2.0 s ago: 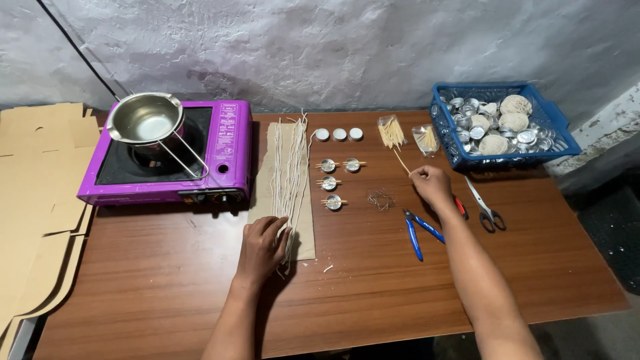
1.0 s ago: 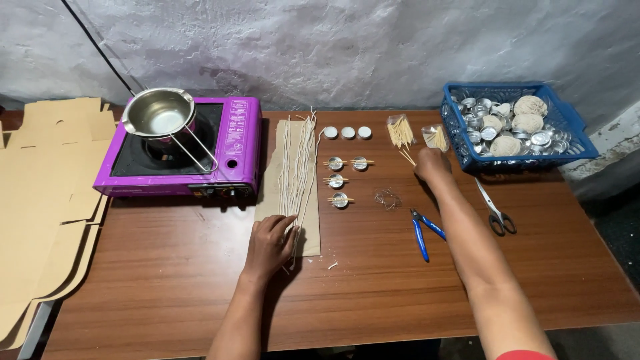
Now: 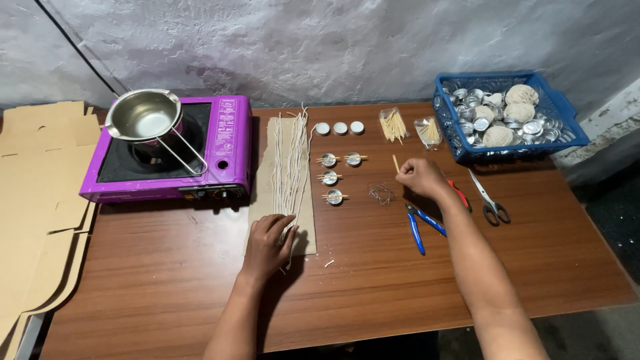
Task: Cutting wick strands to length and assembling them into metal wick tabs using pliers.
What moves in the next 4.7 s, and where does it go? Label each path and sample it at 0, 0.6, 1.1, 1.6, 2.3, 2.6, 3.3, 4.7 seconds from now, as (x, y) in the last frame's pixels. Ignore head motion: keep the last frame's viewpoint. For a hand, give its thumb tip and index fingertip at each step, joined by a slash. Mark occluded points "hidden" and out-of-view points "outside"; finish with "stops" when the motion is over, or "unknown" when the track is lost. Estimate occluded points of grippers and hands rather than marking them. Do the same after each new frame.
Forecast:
pair of wooden toothpicks: (397, 166) (344, 233) (341, 240) (342, 242) (340, 241) (341, 244) (329, 234) (330, 232)
tangle of thin wire: (381, 193) (381, 193) (381, 193) (381, 193) (381, 193) (381, 193) (381, 193) (393, 240)
left hand: (295, 226)/(294, 218) (341, 237)/(338, 225) (341, 238)/(337, 231) (339, 240)/(336, 232) (334, 237)/(329, 229) (336, 248)/(337, 243) (325, 238)/(324, 237) (328, 236)/(328, 234)
right hand: (397, 178)/(401, 178) (350, 247)/(350, 243) (349, 253)/(344, 249) (347, 248)/(343, 243) (346, 245)/(343, 246) (343, 246)/(342, 246) (414, 196)/(417, 193) (380, 218)/(378, 212)

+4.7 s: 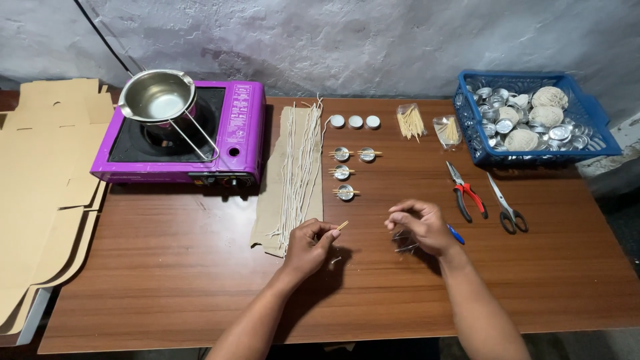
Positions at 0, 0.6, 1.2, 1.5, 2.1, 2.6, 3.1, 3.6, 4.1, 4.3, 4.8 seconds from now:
pair of wooden toothpicks: (340, 228) (348, 233) (351, 237) (350, 237) (350, 236) (349, 240) (350, 247) (350, 251) (349, 259) (348, 250) (350, 239)
tangle of thin wire: (404, 241) (364, 259) (363, 261) (363, 263) (363, 267) (369, 268) (365, 266) hidden hidden hidden hidden
left hand: (337, 232)/(338, 230) (348, 240)/(348, 237) (347, 242)/(349, 236) (346, 241)/(345, 239) (345, 238)/(344, 235) (345, 242)/(345, 241) (348, 249)/(349, 250) (346, 251)/(345, 252) (343, 267)/(344, 266) (344, 257)/(343, 255) (348, 241)/(348, 241)
right hand: (393, 218)/(391, 211) (356, 233)/(354, 227) (357, 232)/(355, 229) (355, 234)/(354, 231) (348, 243)/(350, 239) (349, 245)/(349, 244) (353, 252)/(350, 251) (352, 253)/(350, 253) (353, 254)/(357, 257) (352, 250)/(356, 252) (353, 242)/(350, 242)

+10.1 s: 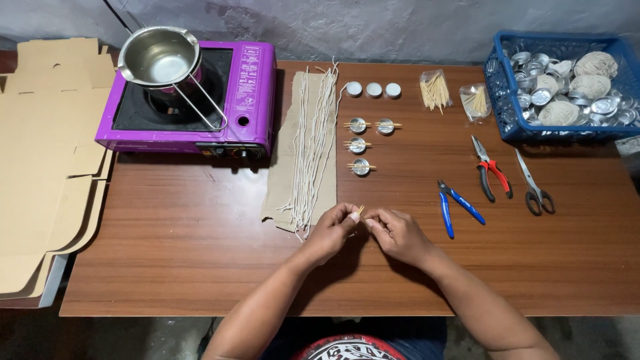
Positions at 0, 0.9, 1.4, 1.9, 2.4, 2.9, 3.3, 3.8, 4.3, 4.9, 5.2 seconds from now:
blue-handled flush cutters: (452, 203) (452, 203) (452, 203) (452, 203) (452, 205) (417, 254) (386, 254) stops
right hand: (369, 222)/(364, 219) (371, 221)/(364, 217) (373, 223)/(365, 219) (461, 207)/(468, 194) (439, 221)/(460, 203) (422, 252)/(399, 244) (391, 249)/(371, 245) (387, 248)/(368, 245) (386, 247)/(370, 243) (379, 246)/(370, 250) (376, 250)/(373, 252)

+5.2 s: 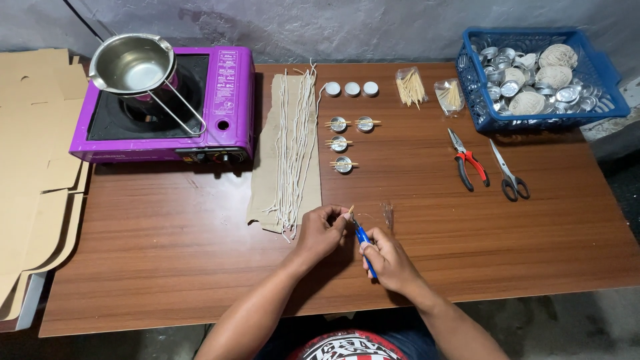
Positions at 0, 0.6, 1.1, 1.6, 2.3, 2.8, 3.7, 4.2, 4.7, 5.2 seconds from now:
pair of wooden toothpicks: (350, 211) (349, 207) (346, 206) (347, 204) (334, 194) (332, 192) (341, 206) (342, 211) (342, 225) (343, 205)
blue-handled flush cutters: (366, 247) (410, 209) (417, 207) stops
red and black needle-nose pliers: (465, 156) (465, 156) (465, 156) (469, 156) (368, 211) (364, 211) (374, 213) (373, 214) (372, 222) (375, 211)
left hand: (348, 217)/(350, 215) (348, 211)/(349, 206) (347, 212)/(348, 207) (346, 209)/(346, 204) (333, 201)/(334, 195) (330, 198)/(331, 191) (338, 209)/(335, 195) (339, 215)/(340, 206) (339, 228)/(342, 218) (344, 213)/(341, 206)
right hand: (363, 245)/(360, 248) (406, 222)/(424, 211) (447, 183)/(452, 181) (465, 162)/(480, 164) (372, 226)/(380, 233) (363, 227)/(373, 231) (374, 231)/(384, 230) (374, 232)/(382, 230) (375, 240)/(381, 236) (375, 231)/(381, 228)

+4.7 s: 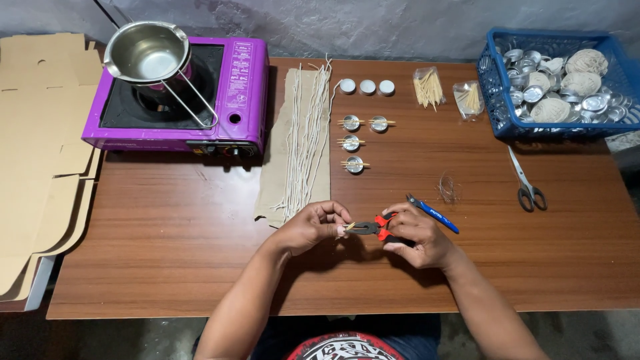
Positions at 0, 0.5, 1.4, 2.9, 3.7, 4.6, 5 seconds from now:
pair of wooden toothpicks: (349, 227) (352, 207) (348, 207) stops
left hand: (346, 231)/(349, 220) (352, 215)/(349, 208) (346, 213)/(347, 211) (347, 218)/(346, 220) stops
right hand: (383, 245)/(389, 241) (383, 236)/(389, 232) (379, 236)/(387, 234) (380, 243)/(390, 242) (392, 228)/(405, 239) (383, 244)/(399, 248) (383, 244)/(400, 249)

